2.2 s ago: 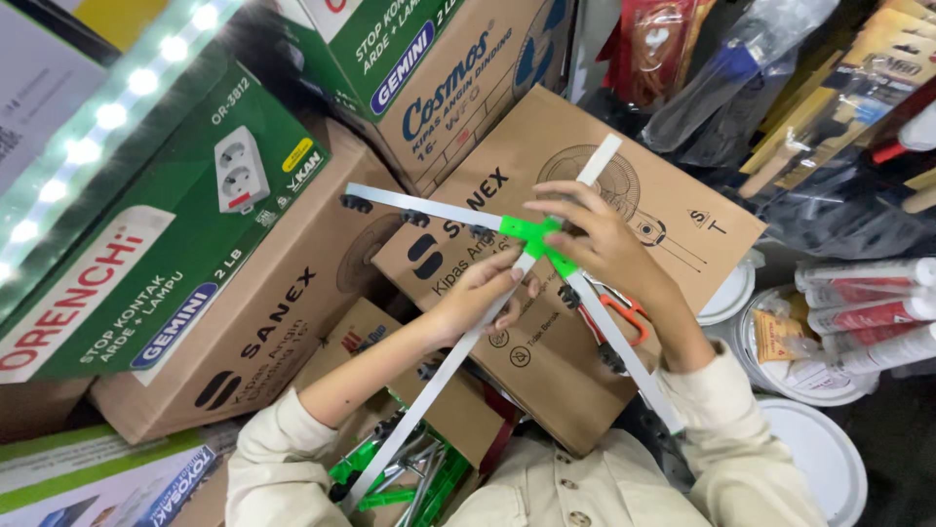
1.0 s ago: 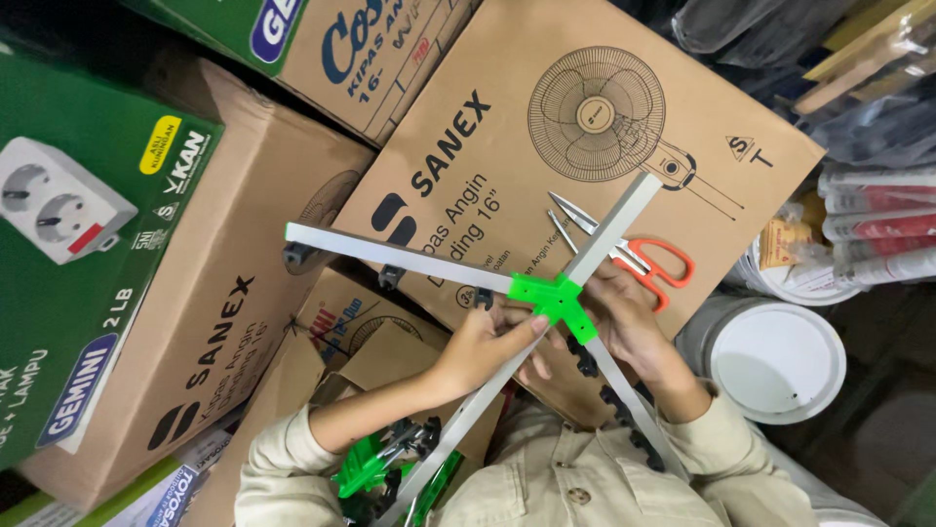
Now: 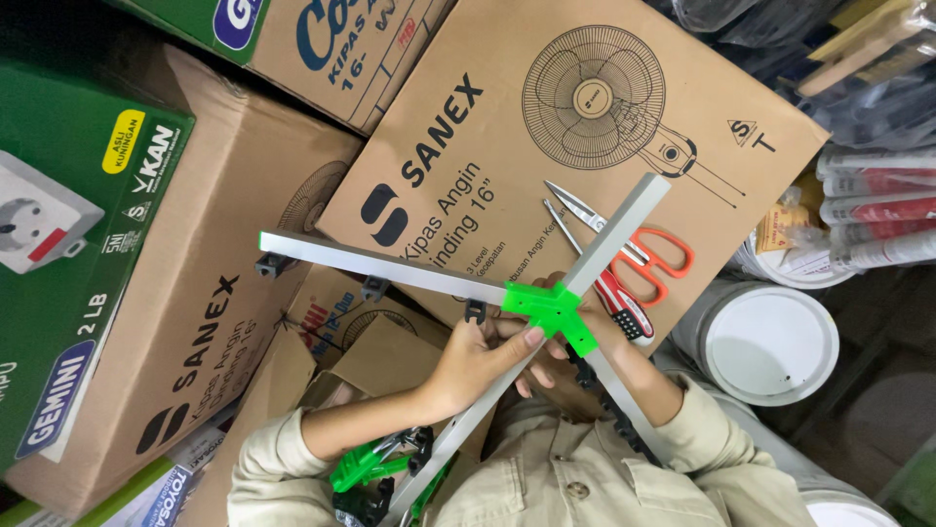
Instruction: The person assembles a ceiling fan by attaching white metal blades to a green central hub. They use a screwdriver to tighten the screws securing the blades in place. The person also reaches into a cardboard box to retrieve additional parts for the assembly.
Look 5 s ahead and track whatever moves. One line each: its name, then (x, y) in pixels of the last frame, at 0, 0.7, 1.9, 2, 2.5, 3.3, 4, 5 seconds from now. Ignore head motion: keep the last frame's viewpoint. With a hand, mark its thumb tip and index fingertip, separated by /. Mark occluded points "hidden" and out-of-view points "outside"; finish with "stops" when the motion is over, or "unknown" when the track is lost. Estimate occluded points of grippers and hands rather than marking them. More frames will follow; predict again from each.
right hand: (549, 309)/(542, 303) (564, 309)/(559, 303) (583, 315)/(572, 263) (578, 314)/(569, 265) (575, 313)/(560, 279) (582, 301)/(567, 286) (579, 311)/(568, 303) (577, 303)/(564, 279)

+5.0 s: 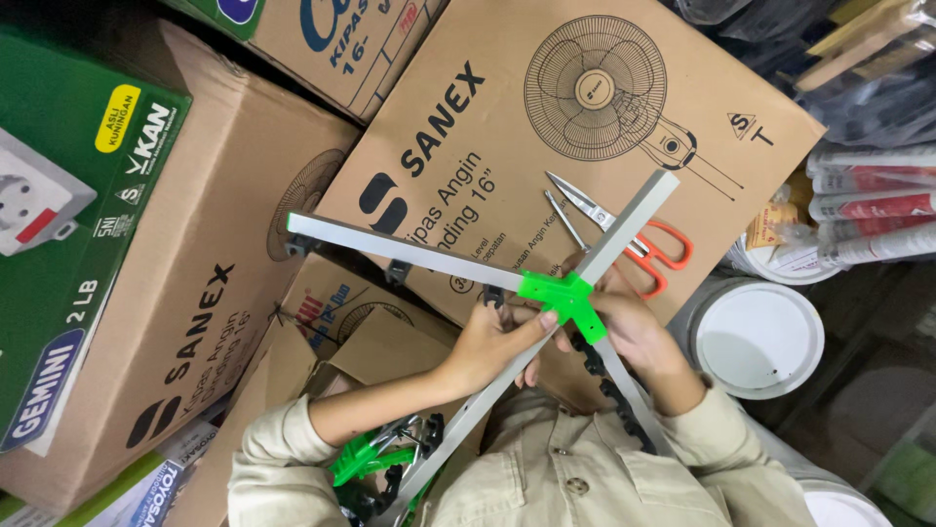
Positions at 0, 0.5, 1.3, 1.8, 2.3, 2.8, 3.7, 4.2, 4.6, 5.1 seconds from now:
white metal bar frame with green hub: (565, 299) (565, 301) (562, 302) (554, 254) (519, 149) (573, 234) (549, 252) (550, 257) (553, 259) (553, 265)
left hand: (548, 316)/(555, 314) (550, 317)/(558, 317) (547, 317)/(554, 316) (544, 286)/(547, 283) (554, 193)/(534, 154) (548, 296)/(565, 245) (527, 260)/(539, 239) (532, 271)/(546, 250) (536, 274)/(550, 263) (539, 283)/(550, 265)
right hand: (575, 292)/(561, 270) (562, 292)/(536, 295) (554, 299)/(535, 296) (641, 276)/(587, 240) (700, 226)/(657, 160) (652, 329)/(607, 237) (584, 329)/(577, 263) (585, 328)/(575, 265) (586, 303)/(572, 262) (579, 298)/(562, 270)

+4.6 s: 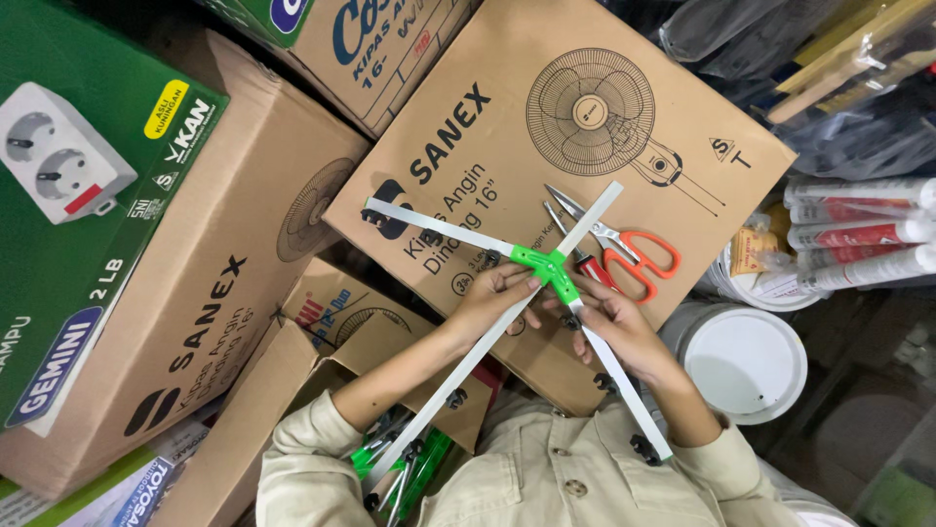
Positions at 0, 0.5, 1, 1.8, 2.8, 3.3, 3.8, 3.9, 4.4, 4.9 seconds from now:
screwdriver with stars-and-stripes handle: (591, 268) (591, 268) (591, 268) (591, 268) (599, 269) (699, 285) (671, 285) (660, 283) (659, 285) (621, 284)
right hand: (580, 308)/(567, 272) (573, 304)/(558, 280) (577, 306)/(560, 281) (570, 306)/(562, 299) (606, 313)/(625, 271) (721, 302)/(790, 293) (715, 320)/(746, 263) (706, 318)/(736, 263) (694, 320)/(734, 267) (672, 318)/(666, 239)

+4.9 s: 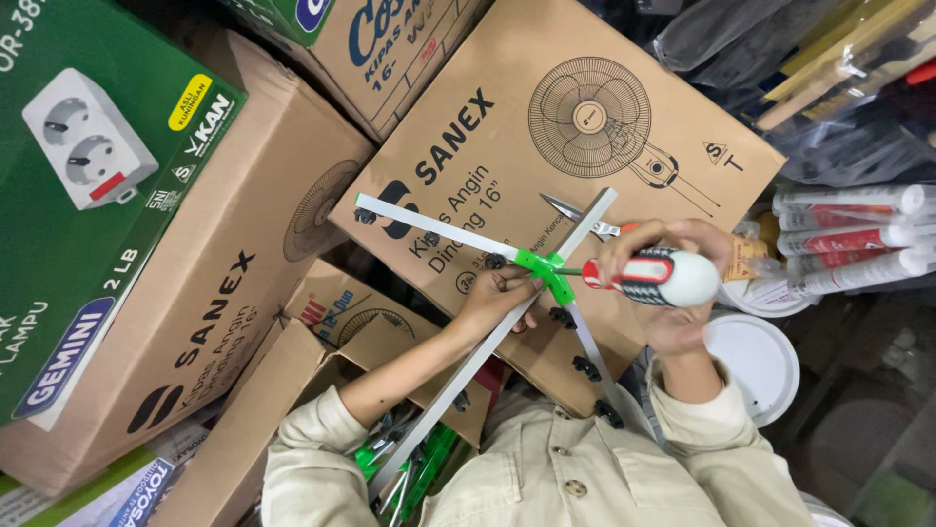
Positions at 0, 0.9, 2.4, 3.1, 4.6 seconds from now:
screwdriver with stars-and-stripes handle: (632, 274) (642, 281) (654, 264) (648, 274) (579, 268)
right hand: (677, 310)/(670, 234) (774, 336)/(702, 229) (732, 306)/(697, 210) (716, 342)/(678, 234) (587, 257)/(589, 232)

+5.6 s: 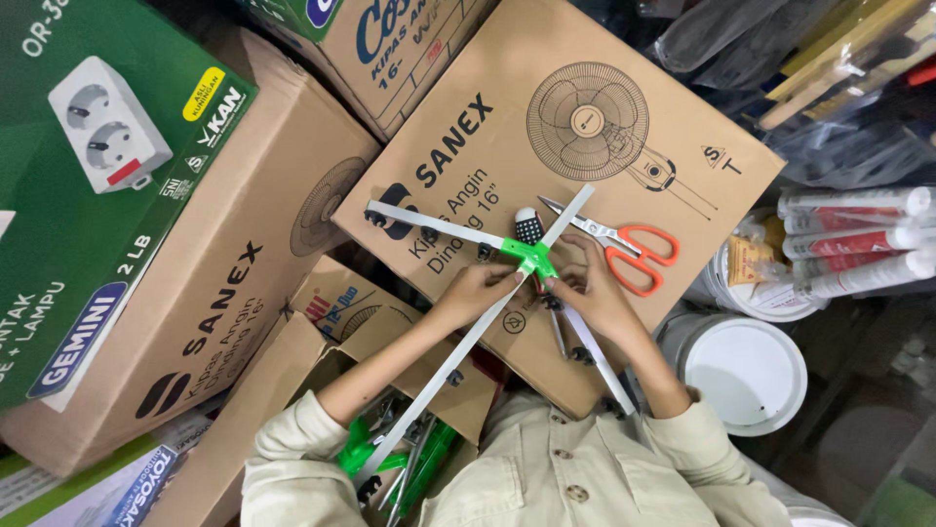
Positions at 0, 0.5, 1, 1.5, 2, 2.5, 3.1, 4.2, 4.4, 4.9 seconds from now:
white metal bar frame with green hub: (532, 258) (528, 258) (492, 300) stops
green plastic strip with metal rods: (424, 461) (424, 461) (424, 461) (424, 461) (391, 499) (424, 439) (411, 460) (353, 523) (353, 523) (380, 479)
left hand: (519, 277)/(524, 277) (502, 289)/(498, 280) (470, 398)/(462, 361) outside outside outside outside outside outside outside
right hand: (549, 284)/(562, 240) (548, 286)/(561, 242) (623, 411)/(657, 363) outside (398, 494)/(392, 480) (387, 417)/(372, 410) (404, 399)/(393, 393) outside outside (454, 457)/(427, 448)

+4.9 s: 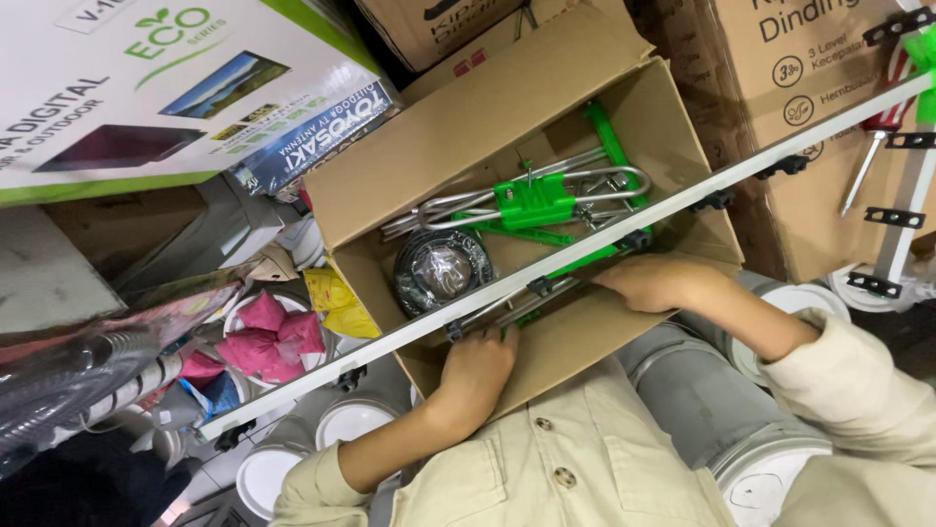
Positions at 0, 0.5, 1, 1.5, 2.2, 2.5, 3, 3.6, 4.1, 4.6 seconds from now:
green plastic strip with metal rods: (563, 278) (559, 292) (561, 305) (560, 295) (550, 316) (557, 311) (554, 316) (556, 305) (558, 304) (545, 308)
left hand: (493, 354)/(505, 330) (484, 375)/(484, 365) (495, 371)/(499, 355) (497, 381)/(492, 376) (515, 372)/(508, 351) (516, 370)/(511, 348) (520, 374)/(515, 346) (503, 368)/(508, 352) (501, 362)/(505, 332) (490, 377)/(491, 372)
right hand: (631, 293)/(591, 279) (623, 272)/(622, 262) (600, 293)/(570, 273) (593, 295)/(599, 265) (599, 312)/(610, 296) (612, 302)/(606, 265) (594, 343)/(585, 307) (660, 242)/(643, 222) (671, 260)/(666, 256) (614, 283)/(594, 279)

